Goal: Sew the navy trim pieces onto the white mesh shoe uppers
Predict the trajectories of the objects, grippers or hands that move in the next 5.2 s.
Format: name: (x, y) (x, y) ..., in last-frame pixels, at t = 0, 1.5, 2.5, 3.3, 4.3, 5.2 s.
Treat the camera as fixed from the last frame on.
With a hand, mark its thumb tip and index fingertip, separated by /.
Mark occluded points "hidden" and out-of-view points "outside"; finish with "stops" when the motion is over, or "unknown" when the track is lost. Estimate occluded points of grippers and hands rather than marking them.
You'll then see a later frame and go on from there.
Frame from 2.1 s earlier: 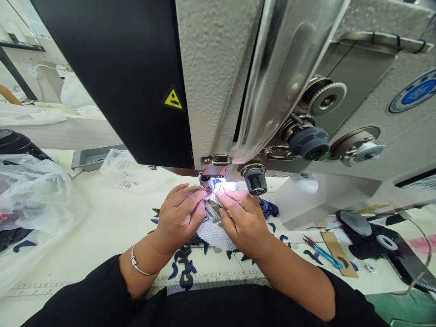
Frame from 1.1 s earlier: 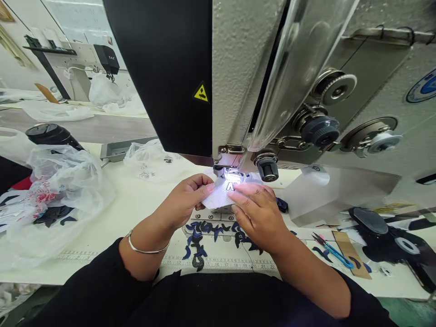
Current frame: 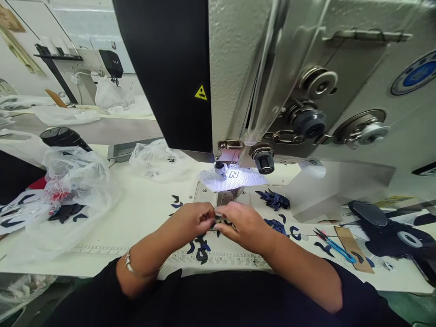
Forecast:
white mesh shoe upper: (232, 179) (230, 187) stops
curved navy trim piece: (218, 218) (222, 185) (224, 183) (224, 184) (227, 181) (228, 181)
left hand: (210, 218)/(210, 220) (222, 183)/(216, 187) (224, 180)/(217, 185) (227, 181)/(219, 185) (228, 179)/(228, 177) (226, 180)/(227, 180)
right hand: (218, 223)/(217, 216) (238, 196)/(228, 189) (237, 195)/(227, 189) (240, 194)/(229, 189) (241, 187)/(230, 186) (244, 185)/(232, 183)

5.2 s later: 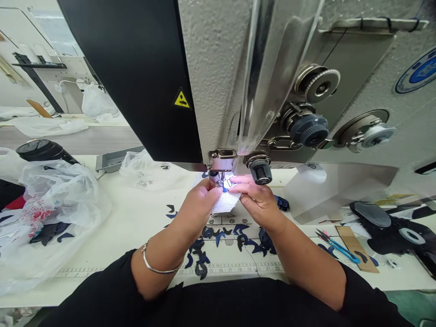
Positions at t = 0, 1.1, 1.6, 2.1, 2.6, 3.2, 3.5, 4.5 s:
white mesh shoe upper: (225, 196) (224, 192) (222, 189) (221, 187) (227, 184) (222, 182) (217, 186) (220, 215)
curved navy trim piece: (224, 189) (222, 183) (222, 182) (222, 180) (224, 177) (221, 178) (218, 182) hidden
left hand: (222, 189)/(223, 188) (218, 191)/(213, 198) (215, 183)/(211, 188) (216, 186)/(213, 190) (212, 175)/(209, 184) (211, 178)/(207, 184) (211, 192)/(210, 190) (211, 225)/(211, 222)
right hand: (241, 192)/(229, 192) (240, 194)/(228, 190) (236, 198)/(226, 189) (232, 202)/(224, 189) (229, 207)/(221, 191) (236, 200)/(224, 190) (236, 198)/(226, 189) (238, 204)/(227, 196)

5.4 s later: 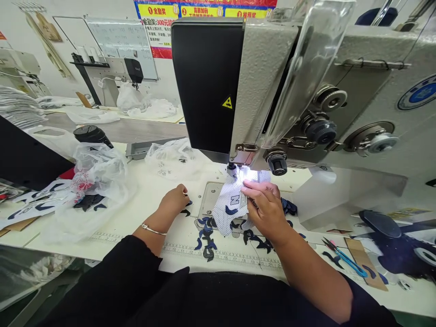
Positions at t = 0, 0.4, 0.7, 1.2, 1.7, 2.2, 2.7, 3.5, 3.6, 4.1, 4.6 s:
white mesh shoe upper: (232, 202) (232, 202) (232, 202) (244, 192) (241, 198) (235, 203) (235, 205) (233, 211) (233, 210) (231, 207) (231, 206)
curved navy trim piece: hidden hidden hidden (239, 216) (229, 190) (238, 187) (239, 188) (237, 190) (237, 190) (237, 186) (238, 185)
left hand: (187, 199)/(187, 194) (185, 200)/(185, 196) (180, 199)/(182, 193) (236, 222)/(230, 216) (234, 198)/(225, 194) (240, 182)/(231, 184) (239, 182)/(230, 184) (239, 186)/(228, 181) (239, 187)/(229, 179) (240, 182)/(231, 175) (239, 182)/(232, 175)
right hand: (248, 197)/(241, 190) (248, 196)/(241, 190) (248, 197)/(241, 190) (247, 213)/(245, 219) (252, 200)/(244, 197) (249, 196)/(242, 193) (249, 197)/(242, 194) (250, 199)/(241, 194) (250, 200)/(240, 194) (250, 197)/(241, 190) (249, 197)/(241, 190)

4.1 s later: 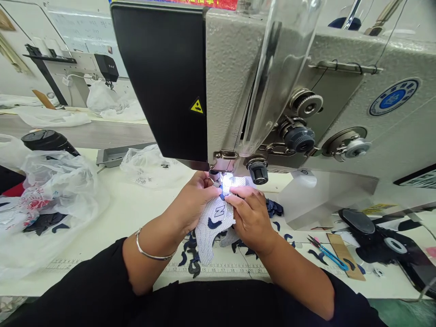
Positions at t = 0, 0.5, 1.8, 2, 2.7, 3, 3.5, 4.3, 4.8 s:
white mesh shoe upper: (215, 218) (215, 217) (216, 212) (215, 210) (210, 203) (214, 202) (220, 206) (216, 204) (216, 203)
curved navy trim piece: (214, 224) (213, 224) (213, 214) (210, 211) (199, 197) (199, 196) hidden hidden hidden
curved navy trim piece: (221, 193) (222, 193) (222, 187) (221, 186) (225, 179) (225, 179) (228, 182) stops
left hand: (224, 190)/(215, 182) (223, 190)/(215, 182) (224, 196)/(216, 180) (222, 194)/(214, 179) (211, 186)/(204, 182) (201, 191)/(196, 178) (210, 194)/(217, 189) (208, 189)/(214, 185) (205, 195)/(212, 188)
right hand: (235, 205)/(225, 198) (234, 205)/(225, 198) (233, 197)/(225, 191) (231, 196)/(225, 189) (224, 201)/(223, 188) (228, 198)/(226, 187) (224, 204)/(223, 187) (221, 209)/(221, 193) (223, 207)/(221, 192)

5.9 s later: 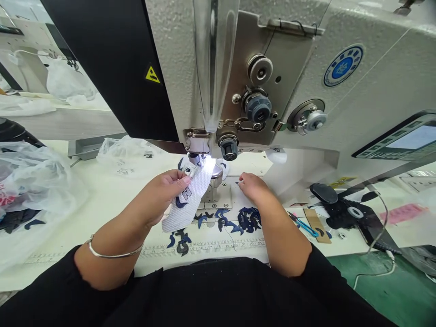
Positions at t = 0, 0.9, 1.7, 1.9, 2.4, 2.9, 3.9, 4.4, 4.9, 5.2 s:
white mesh shoe upper: (192, 189) (203, 196) (200, 202) (199, 199) (189, 197) (188, 191) (189, 188) (190, 190) (192, 189) (205, 179)
curved navy trim piece: (181, 203) (195, 210) (194, 211) (190, 210) (181, 198) (180, 189) (180, 187) (182, 189) (184, 189) hidden
curved navy trim piece: hidden (228, 176) (207, 185) (204, 183) (204, 177) (201, 172) (202, 170) stops
left hand: (195, 178)/(189, 183) (199, 187)/(200, 185) (204, 186)/(201, 191) (200, 184)/(196, 191) (203, 177)/(199, 176) (197, 178)/(199, 169) (205, 172)/(200, 170) (203, 173)/(198, 170) (199, 172)/(195, 169) (206, 188)/(205, 172)
right hand: (241, 183)/(240, 181) (231, 171)/(231, 172) (211, 180)/(216, 183) (209, 181)/(215, 182) (218, 186)/(203, 176) (216, 183)/(204, 174) (215, 182)/(203, 172) (215, 181)/(204, 171) (214, 181)/(205, 171) (215, 181)/(210, 166)

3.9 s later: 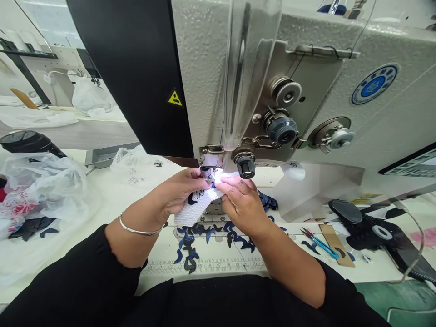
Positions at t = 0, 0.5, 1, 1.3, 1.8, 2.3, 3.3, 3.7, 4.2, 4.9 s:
white mesh shoe upper: (200, 202) (201, 203) (203, 202) (217, 191) (219, 188) (219, 188) (220, 190) (223, 194) (225, 196) (226, 196)
left hand: (217, 186)/(212, 183) (215, 186)/(210, 183) (211, 185)/(207, 181) (218, 202)/(217, 185) (215, 200)/(221, 185) (214, 199)/(219, 186) (208, 196)/(216, 188) (209, 196)/(216, 187) (214, 193)/(215, 186) (213, 195)/(217, 191)
right hand: (226, 195)/(215, 185) (226, 194)/(215, 184) (225, 194)/(216, 183) (226, 193)/(221, 178) (226, 193)/(220, 181) (226, 193)/(222, 183) (224, 201)/(215, 189) (229, 198)/(219, 186) stops

